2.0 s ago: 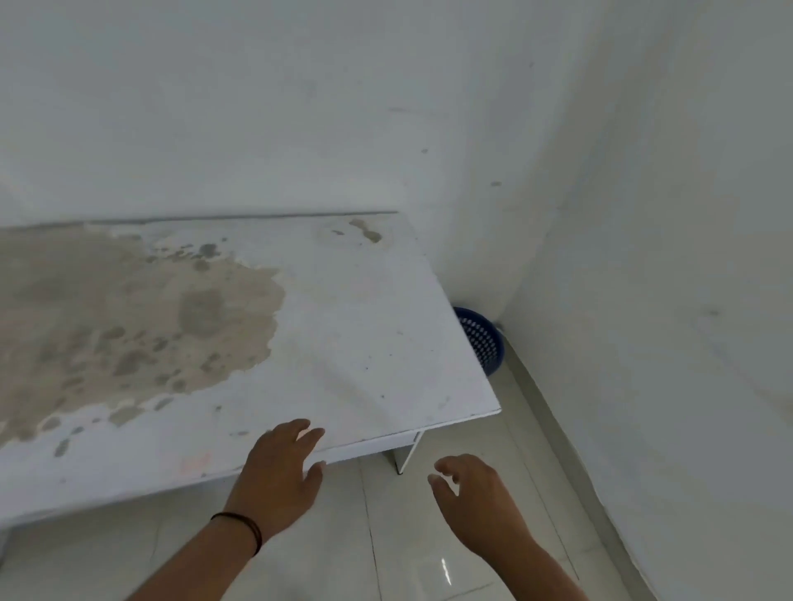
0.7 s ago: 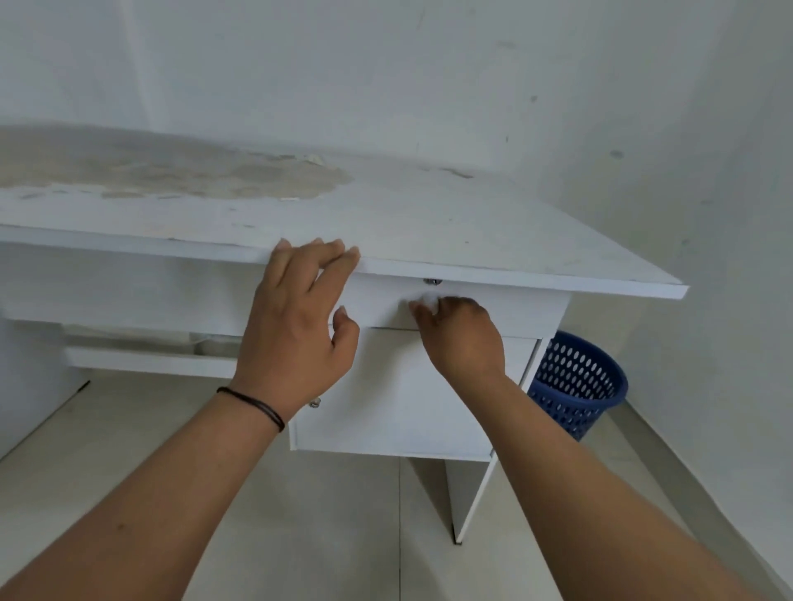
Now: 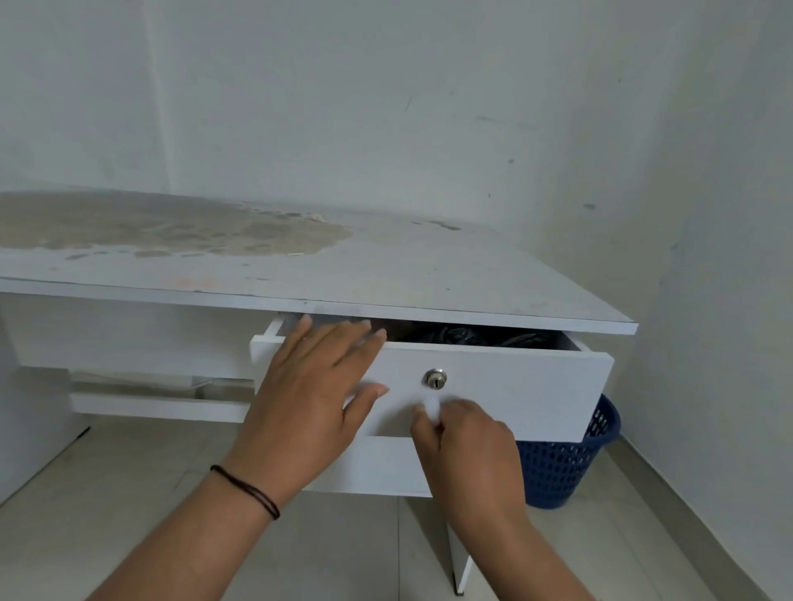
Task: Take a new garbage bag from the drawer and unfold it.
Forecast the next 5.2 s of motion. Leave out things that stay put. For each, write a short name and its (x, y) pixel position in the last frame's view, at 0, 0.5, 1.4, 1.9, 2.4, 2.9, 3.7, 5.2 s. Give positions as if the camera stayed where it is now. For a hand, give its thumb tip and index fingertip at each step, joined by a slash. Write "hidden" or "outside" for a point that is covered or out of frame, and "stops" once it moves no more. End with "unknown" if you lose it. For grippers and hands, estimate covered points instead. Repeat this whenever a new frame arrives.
white desk drawer: (434, 384) (433, 408) (435, 429) (433, 429) (435, 430) (431, 424) (430, 419) (402, 338)
black garbage bag: (465, 336) (465, 336) (465, 336) (522, 370) (526, 357) (465, 282) (447, 252) (424, 250)
left hand: (381, 386)/(379, 338) (377, 398)/(384, 383) (436, 349)/(392, 385) (457, 392)/(445, 377) (458, 344)/(460, 339) (414, 280)/(413, 251) (396, 276)/(383, 300) (388, 272)/(369, 291)
right hand: (426, 404)/(443, 448) (524, 408)/(584, 380) (535, 433)/(567, 398) (531, 430)/(568, 399) (529, 430)/(574, 391) (528, 423)/(549, 403) (426, 453)/(437, 456) (425, 377)/(423, 318)

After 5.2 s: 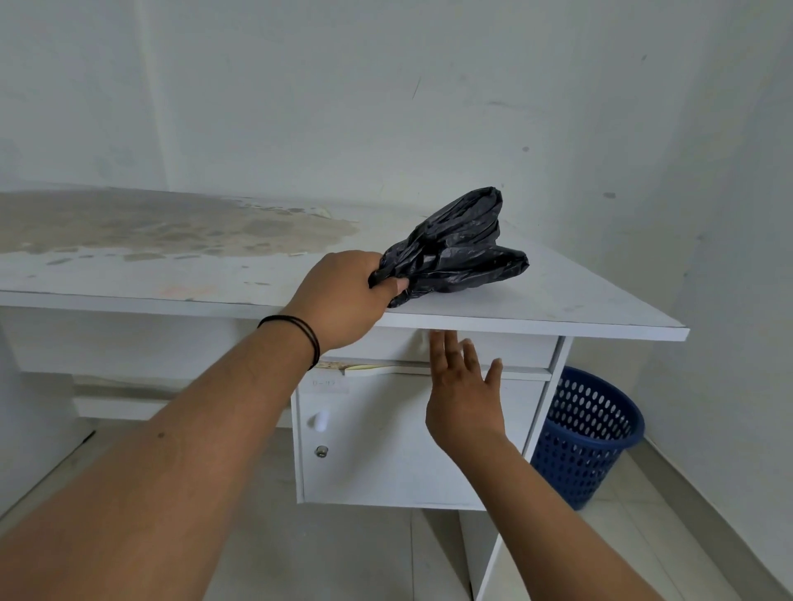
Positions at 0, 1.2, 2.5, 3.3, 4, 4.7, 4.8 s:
black garbage bag: (452, 252) outside outside outside outside (750, 273) (741, 281)
left hand: (403, 274)/(383, 297) outside unknown
right hand: (444, 387)/(440, 323) outside outside outside outside (782, 257)/(742, 264) (765, 272)/(733, 275)

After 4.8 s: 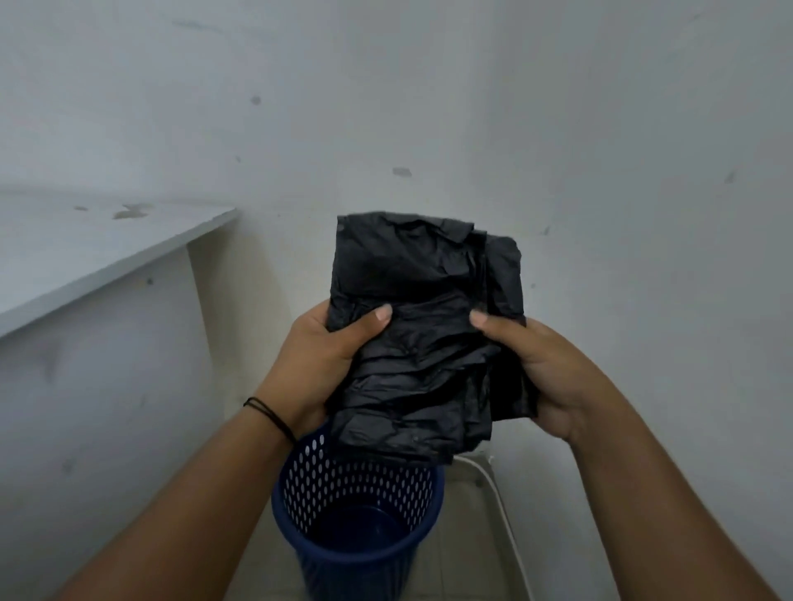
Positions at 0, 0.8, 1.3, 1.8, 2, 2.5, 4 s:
black garbage bag: (424, 335) (417, 233) (410, 269) (411, 346) (399, 378) (467, 434) (453, 422)
left hand: (391, 311)/(394, 300) (418, 219)/(406, 215) (376, 261)/(381, 251) (352, 313)/(361, 301) (377, 330)/(393, 326) (325, 400)/(332, 339) (473, 416)/(453, 362)
right hand: (467, 317)/(442, 317) (428, 221)/(411, 227) (442, 259)/(431, 257) (503, 334)/(527, 324) (438, 370)/(489, 278) (498, 362)/(486, 352) (439, 377)/(433, 362)

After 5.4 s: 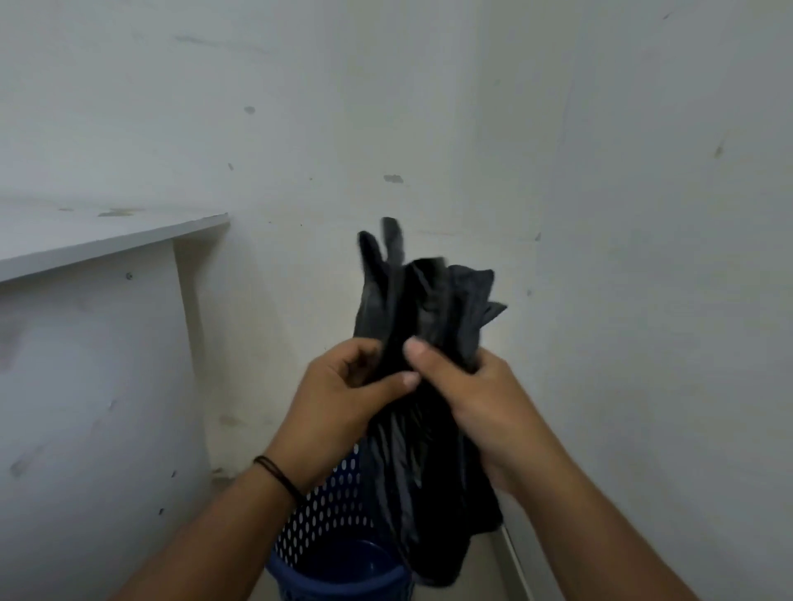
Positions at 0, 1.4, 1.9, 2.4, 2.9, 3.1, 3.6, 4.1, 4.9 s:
black garbage bag: (424, 403) (420, 388) (396, 386) (367, 400) (419, 399) (386, 380) (398, 366) (421, 395) (425, 386)
left hand: (412, 379)/(406, 362) (390, 360)/(380, 328) (340, 362)/(346, 333) (327, 341)/(342, 336) (403, 333)/(390, 318) (405, 312)/(397, 292) (405, 336)/(409, 348) (271, 294)/(271, 284) (331, 285)/(337, 273)
right hand: (411, 348)/(407, 349) (457, 326)/(453, 318) (453, 344)/(444, 338) (412, 365)/(463, 237) (413, 305)/(431, 285) (397, 302)/(394, 305) (413, 326)/(404, 316) (519, 338)/(512, 322) (486, 324)/(484, 318)

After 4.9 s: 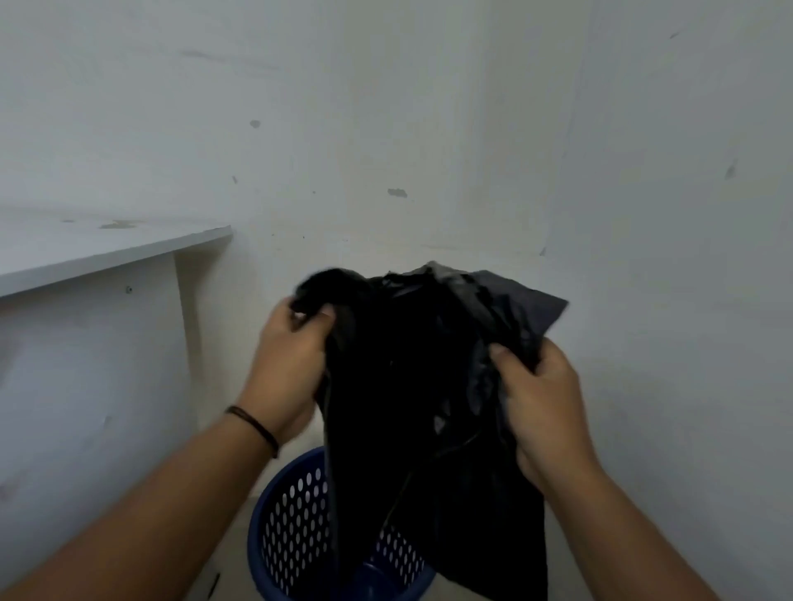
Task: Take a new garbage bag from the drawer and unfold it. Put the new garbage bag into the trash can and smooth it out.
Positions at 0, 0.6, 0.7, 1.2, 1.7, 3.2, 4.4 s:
black garbage bag: (428, 409) (417, 424) (406, 435) (361, 430) (393, 436) (410, 433) (374, 501)
left hand: (332, 303)/(338, 290) (348, 312)/(358, 297) (349, 306)/(365, 294) (342, 277)/(361, 272) (338, 242)/(308, 226) (311, 379)/(313, 306) (297, 563)/(268, 519)
right hand: (491, 344)/(489, 338) (509, 386)/(520, 381) (522, 378)/(600, 364) (425, 339)/(430, 338) (444, 315)/(446, 323) (574, 328)/(556, 306) (433, 439)/(421, 433)

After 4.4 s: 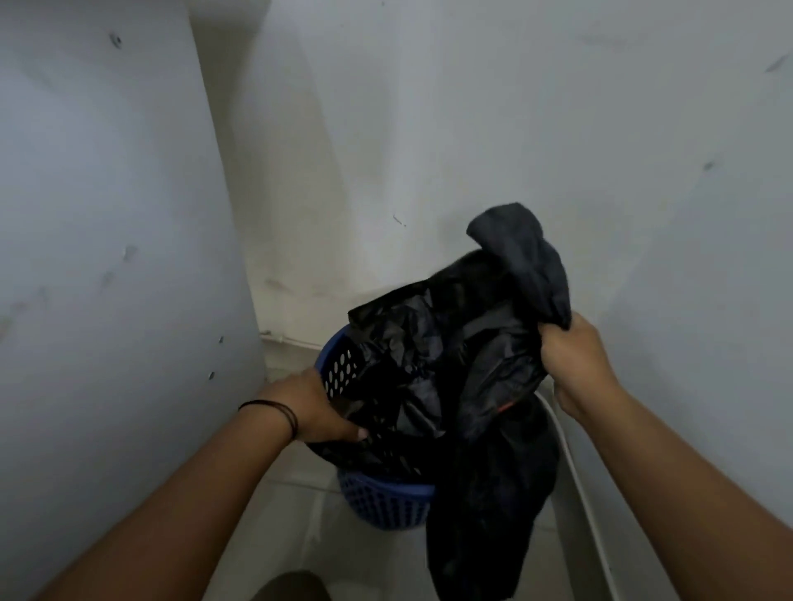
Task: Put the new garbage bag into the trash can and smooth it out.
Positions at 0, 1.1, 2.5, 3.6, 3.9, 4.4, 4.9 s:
black garbage bag: (456, 384) (457, 416) (481, 513) (475, 466) (467, 453) (458, 459) (453, 485)
left hand: (368, 434)/(330, 381) (449, 352)/(440, 366) (404, 439)/(401, 484) (346, 385)/(344, 390) (395, 393)/(357, 305) (417, 365)/(418, 359) (373, 372)/(374, 380)
right hand: (540, 327)/(524, 317) (438, 338)/(428, 352) (541, 482)/(534, 506) (629, 431)/(696, 398) (538, 388)/(563, 373) (541, 361)/(541, 362) (556, 399)/(578, 428)

